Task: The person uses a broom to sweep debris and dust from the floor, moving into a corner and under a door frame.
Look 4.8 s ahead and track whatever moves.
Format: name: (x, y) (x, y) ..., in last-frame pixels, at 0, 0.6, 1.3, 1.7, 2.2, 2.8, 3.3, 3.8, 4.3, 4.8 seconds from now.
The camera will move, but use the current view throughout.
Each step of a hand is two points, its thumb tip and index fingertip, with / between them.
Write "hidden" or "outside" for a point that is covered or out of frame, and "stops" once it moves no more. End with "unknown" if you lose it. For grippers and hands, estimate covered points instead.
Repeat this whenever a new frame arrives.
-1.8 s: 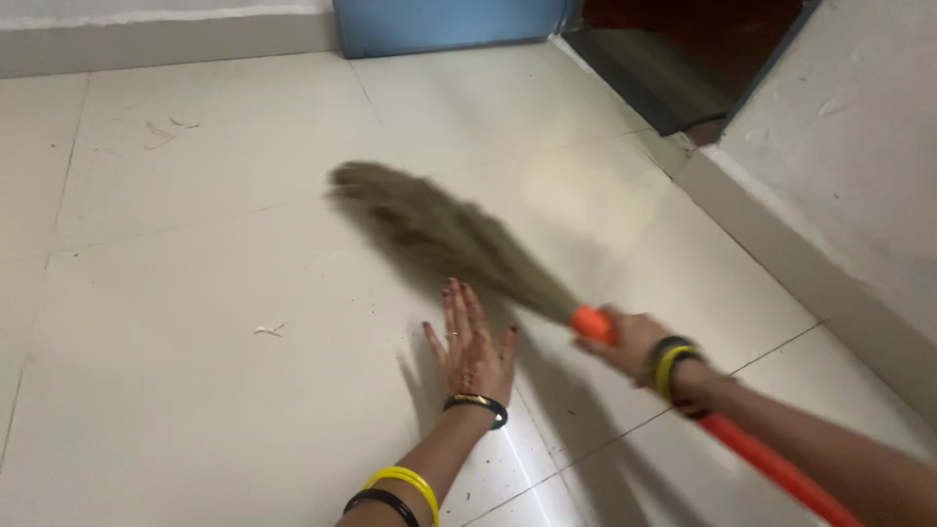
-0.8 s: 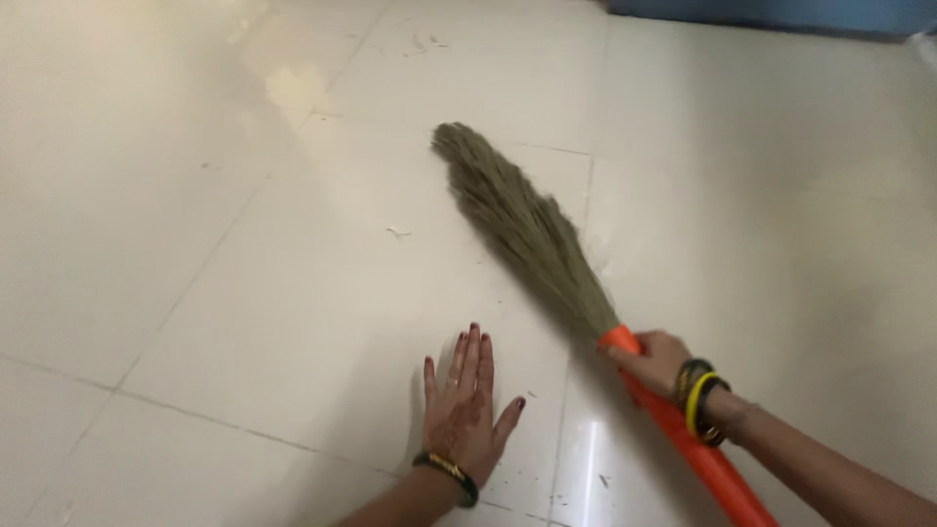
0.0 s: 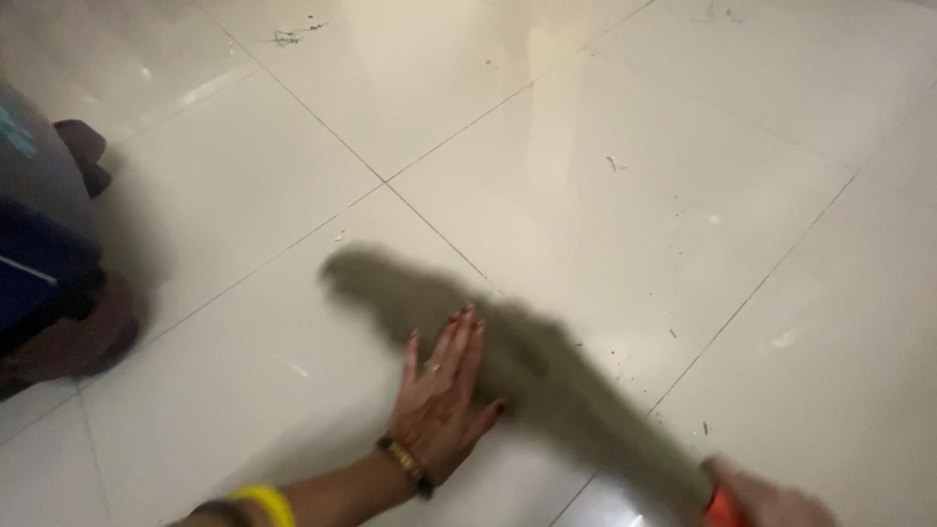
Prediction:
grass broom with orange handle: (681, 483) (705, 369) outside (611, 368) outside (553, 366) outside outside (424, 363) (340, 423)
left hand: (500, 406)/(473, 321) (463, 379)/(448, 309) (391, 422)/(348, 351) (325, 444)/(269, 380) outside/(71, 494) (318, 504)/(270, 445) outside outside outside/(175, 481) (289, 481)/(224, 429)
right hand: (692, 501)/(696, 457) (716, 395)/(741, 388) outside (600, 401)/(636, 390) outside (550, 399)/(579, 393) outside outside (417, 391)/(457, 367) (351, 444)/(378, 421)

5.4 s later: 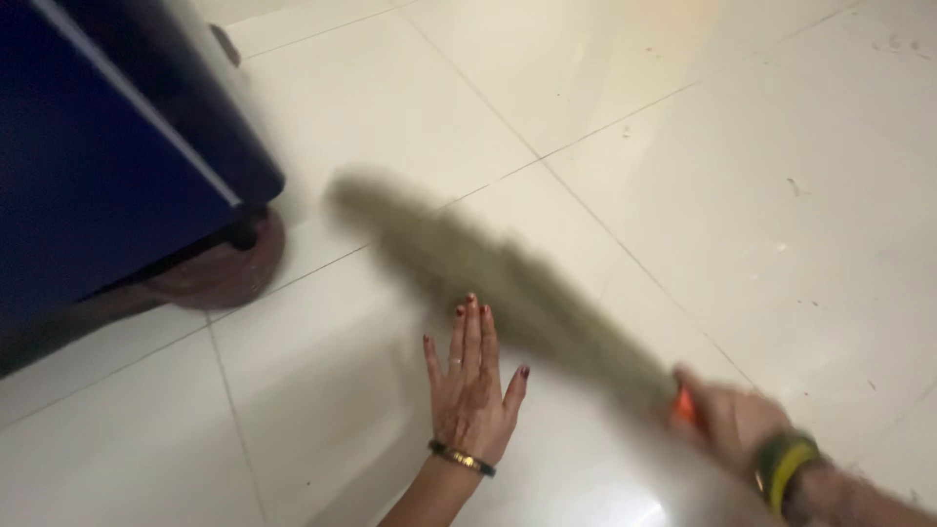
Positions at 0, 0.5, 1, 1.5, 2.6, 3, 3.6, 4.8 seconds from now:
grass broom with orange handle: (656, 392) (740, 286) (771, 506) (792, 316) (798, 340) (762, 255) (775, 340) (752, 305)
left hand: (523, 371)/(480, 306) (567, 425)/(581, 349) (594, 412)/(611, 335) (601, 359)/(612, 287) (760, 341)/(713, 348) (774, 274)/(736, 251) (770, 366)/(781, 323) (738, 298)/(754, 281)
right hand: (661, 412)/(670, 366) (744, 304)/(765, 299) outside/(789, 489) (791, 335)/(821, 331) (792, 353)/(805, 367) (751, 299)/(746, 288) (935, 422)/outside outside

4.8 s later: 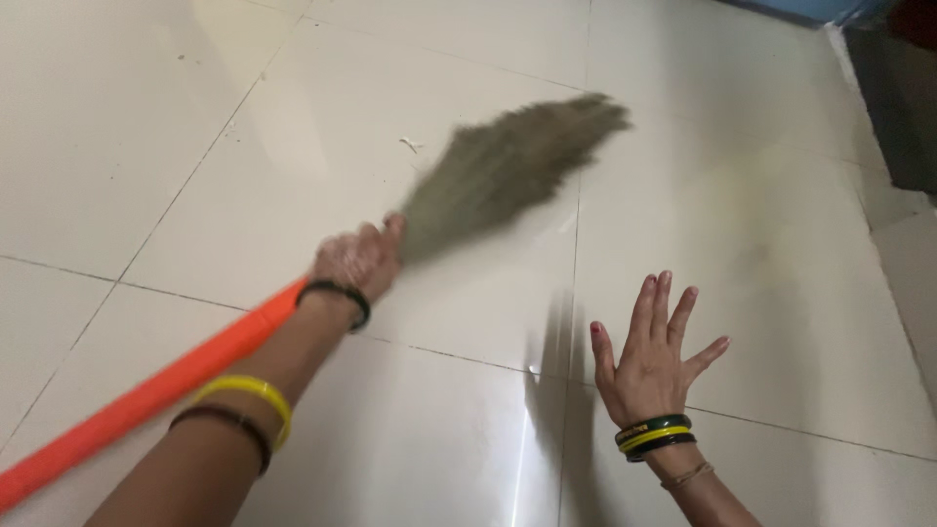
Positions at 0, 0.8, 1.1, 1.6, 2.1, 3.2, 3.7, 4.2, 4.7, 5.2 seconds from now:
grass broom with orange handle: (398, 246) (335, 246) (386, 260) (435, 282) (412, 194) (462, 169) (645, 275) (489, 206) (719, 285) (606, 201)
left hand: (382, 250)/(387, 223) (323, 260)/(319, 237) (369, 273)/(381, 236) (416, 295)/(421, 278) (403, 197)/(397, 185) (465, 177)/(444, 162) (631, 285)/(632, 267) (484, 213)/(472, 201) (716, 297)/(708, 274) (601, 215)/(590, 197)
right hand: (598, 327)/(656, 282) (515, 331)/(536, 269) (547, 313)/(554, 235) (528, 254)/(539, 206) (581, 201)/(604, 157) (615, 199)/(648, 164) (694, 232)/(735, 197) (694, 262)/(734, 231) (747, 285)/(788, 258) (688, 271)/(719, 247)

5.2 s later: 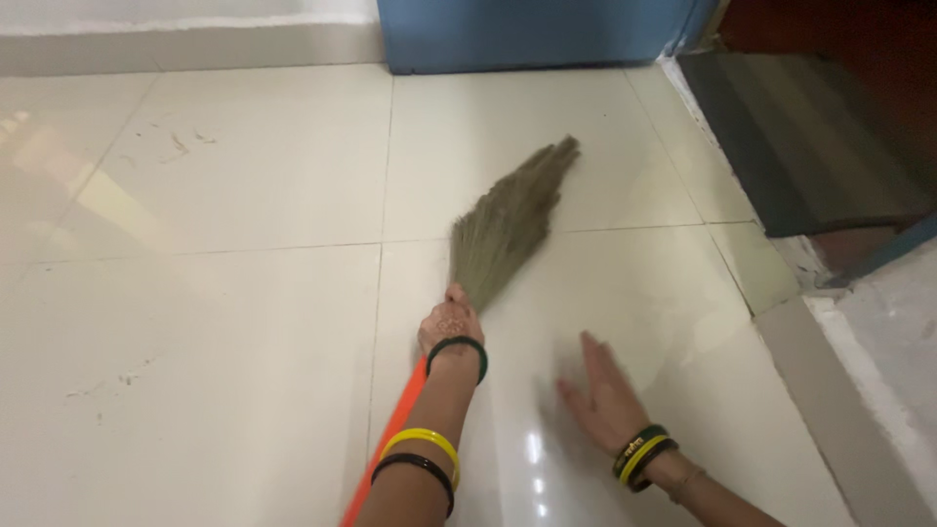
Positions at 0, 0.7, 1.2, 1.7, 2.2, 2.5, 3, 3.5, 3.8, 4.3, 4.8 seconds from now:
grass broom with orange handle: (464, 300) (611, 277) (389, 326) (517, 313) (385, 319) (463, 299) (388, 292) (459, 298) (347, 328) (508, 238) (609, 248)
left hand: (463, 320)/(448, 301) (461, 352)/(450, 287) (370, 412)/(351, 341) (355, 419)/(334, 347) (351, 413)/(336, 344) (353, 414)/(340, 328) (379, 382)/(375, 298) (317, 391)/(321, 314) (315, 384)/(327, 316) (390, 318)/(400, 246) (415, 317)/(412, 248)
right hand: (559, 381)/(588, 331) (600, 338)/(609, 343) (423, 400)/(434, 386) (534, 383)/(552, 380) (422, 396)/(439, 369) (488, 371)/(512, 357) (452, 360)/(433, 299) (490, 363)/(486, 291) (405, 385)/(385, 317) (533, 308)/(549, 267) (606, 306)/(631, 289)

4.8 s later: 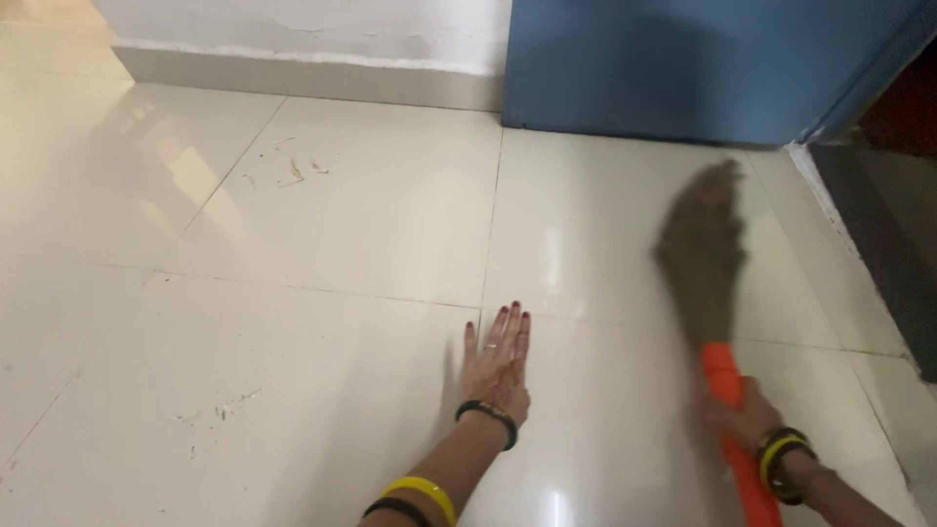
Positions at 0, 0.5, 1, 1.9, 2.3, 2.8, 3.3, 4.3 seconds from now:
grass broom with orange handle: (713, 338) (493, 364) (770, 388) (619, 370) (807, 375) (620, 379) (796, 314) (780, 276)
left hand: (516, 381)/(523, 313) (482, 401)/(483, 326) (612, 399)/(628, 323) (552, 366)/(548, 300) (612, 386)/(607, 315) (604, 360)/(592, 301) (628, 351)/(608, 290) (646, 332)/(610, 277)
right hand: (705, 400)/(732, 385) (528, 433)/(529, 392) (777, 455)/(797, 449) (632, 430)/(646, 413) (795, 429)/(804, 441) (639, 446)/(640, 431) (777, 345)/(787, 362) (752, 311)/(763, 331)

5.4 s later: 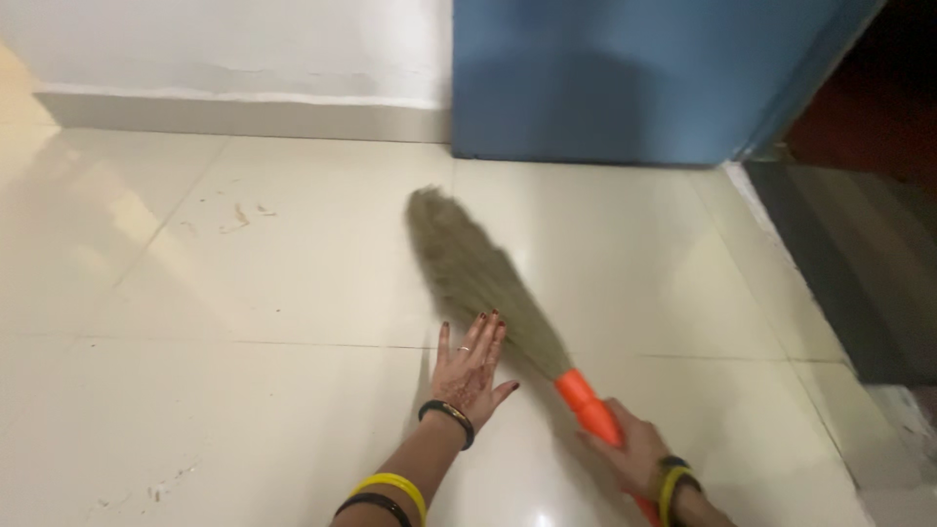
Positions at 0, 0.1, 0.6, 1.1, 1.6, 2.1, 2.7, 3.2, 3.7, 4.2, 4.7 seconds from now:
grass broom with orange handle: (562, 369) (634, 389) (752, 482) (433, 420) (536, 382) (398, 373) (412, 332) (420, 285) (406, 307) (418, 308) (655, 338)
left hand: (516, 385)/(501, 322) (548, 401)/(532, 337) (661, 458)/(652, 384) (423, 443)/(414, 372) (368, 458)/(357, 383) (400, 384)/(357, 328) (339, 374)/(299, 316) (304, 356)/(261, 308) (350, 333)/(313, 288) (364, 326)/(331, 281) (505, 295)/(496, 248)
right hand: (582, 434)/(593, 419) (646, 455)/(664, 441) outside (462, 498)/(472, 474) (552, 447)/(567, 429) (421, 438)/(438, 402) (437, 384)/(451, 356) (447, 331)/(459, 312) (422, 347)/(432, 356) (435, 356)/(448, 341) (644, 388)/(672, 390)

